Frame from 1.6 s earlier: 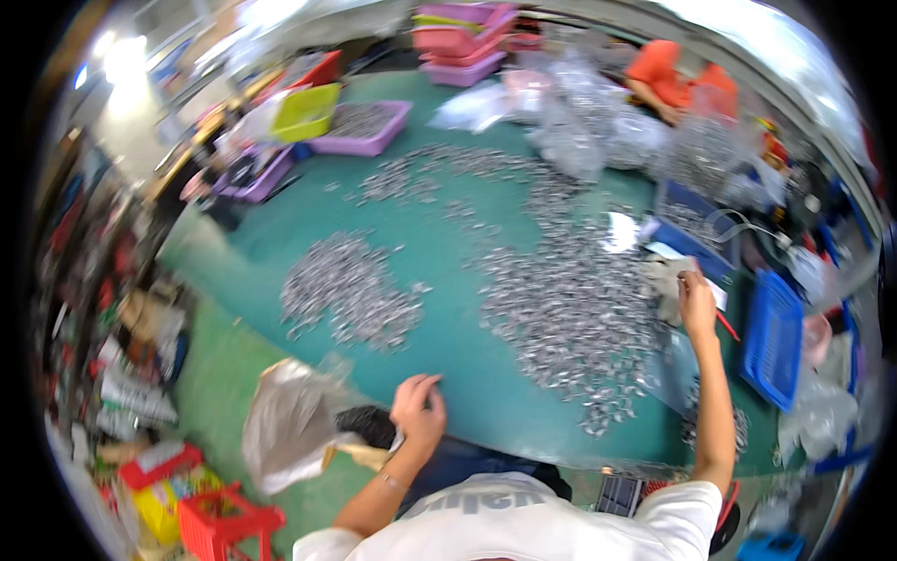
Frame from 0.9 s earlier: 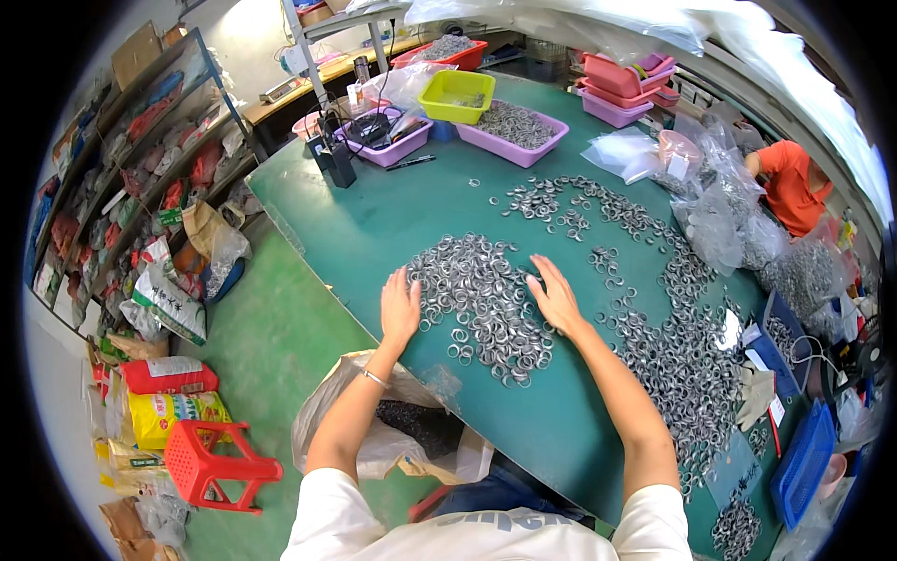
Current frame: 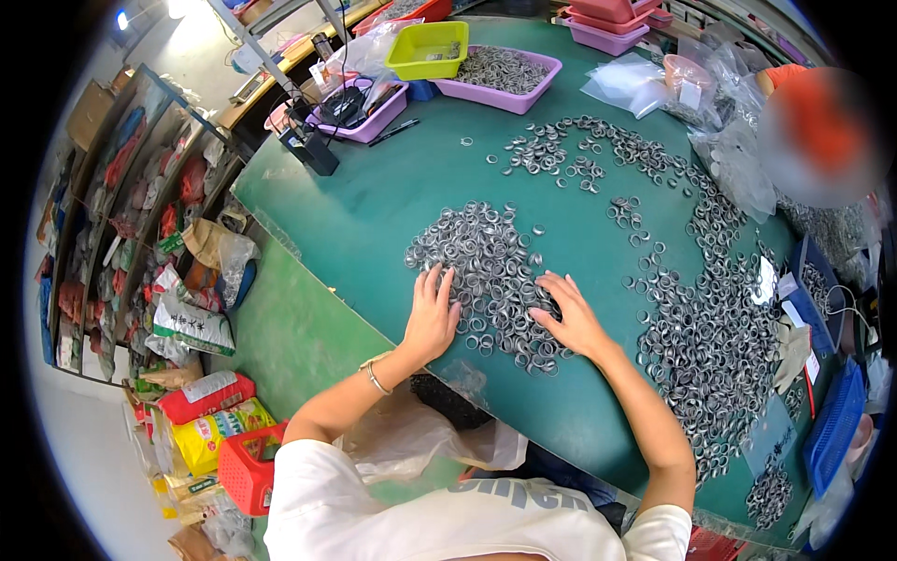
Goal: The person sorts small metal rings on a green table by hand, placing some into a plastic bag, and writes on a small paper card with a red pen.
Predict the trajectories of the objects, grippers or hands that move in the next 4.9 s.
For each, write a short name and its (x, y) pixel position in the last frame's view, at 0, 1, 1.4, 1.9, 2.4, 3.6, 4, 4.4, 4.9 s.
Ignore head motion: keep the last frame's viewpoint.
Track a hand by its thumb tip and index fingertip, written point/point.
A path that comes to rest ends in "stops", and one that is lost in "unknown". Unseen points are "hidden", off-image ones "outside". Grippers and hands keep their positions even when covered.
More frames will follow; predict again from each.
white woven plastic sack: (428, 432) (428, 432) (428, 432) (428, 432) (428, 432) (419, 412) (424, 418) stops
pile of metal rings: (485, 280) (490, 283) (500, 287) (494, 276) (497, 285) (505, 284) stops
left hand: (457, 308)/(449, 271) (516, 309)/(494, 283) (491, 310)/(460, 285) (520, 299)/(475, 288) (510, 331)/(478, 308) (512, 481)/(516, 477) (520, 483)/(524, 479) (516, 488)/(527, 479) (515, 494)/(528, 485)
right hand: (531, 314)/(539, 282) (550, 358)/(559, 317) (558, 368)/(567, 323) (543, 374)/(551, 333) (560, 366)/(572, 328) (579, 346)/(581, 340) (611, 356)/(618, 357) (587, 364)/(596, 357) (611, 366)/(600, 368)

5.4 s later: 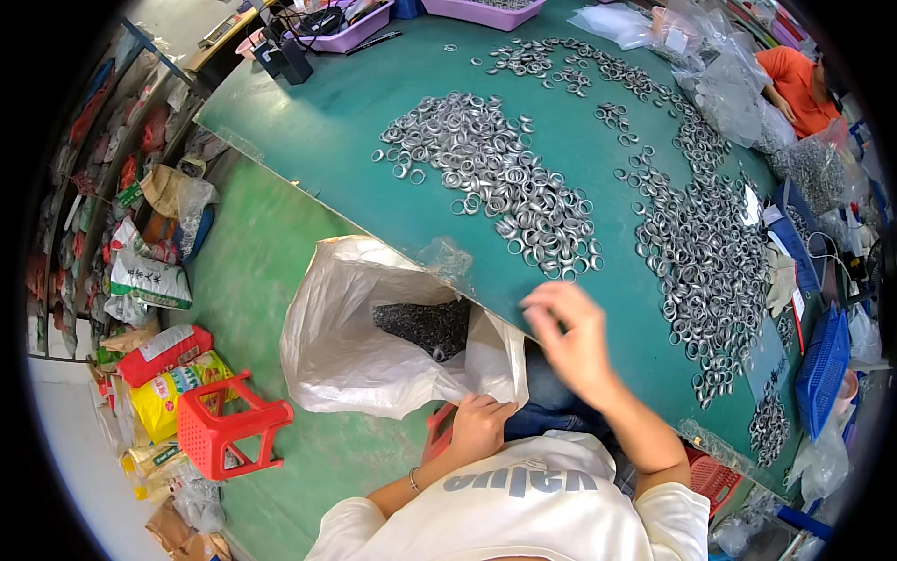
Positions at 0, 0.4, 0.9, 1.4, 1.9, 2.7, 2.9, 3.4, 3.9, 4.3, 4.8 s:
small metal ring: (596, 262) (608, 257) (553, 293) hidden hidden hidden hidden hidden hidden hidden hidden
small metal ring: hidden hidden hidden hidden hidden hidden hidden (574, 265) (591, 252) (589, 254) (578, 258)
right hand: (533, 314)/(532, 304) (603, 268)/(611, 260) (552, 306)/(561, 296) (574, 283)/(583, 276) (561, 276)/(570, 267) (566, 277)/(574, 272) (572, 259)/(580, 253) (502, 334)/(508, 323) (583, 260)/(592, 255) (590, 256)/(599, 254) (580, 258)/(574, 259)

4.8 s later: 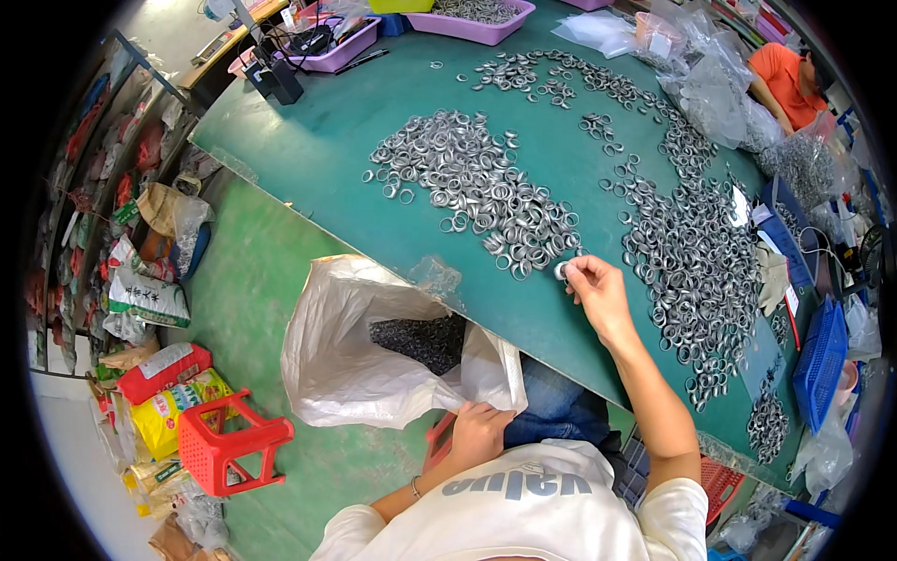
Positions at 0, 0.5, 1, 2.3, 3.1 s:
right hand: (565, 270)/(559, 272) (561, 285)/(551, 282) (566, 286)/(575, 278) (573, 236)/(580, 231) (562, 225)/(571, 221)

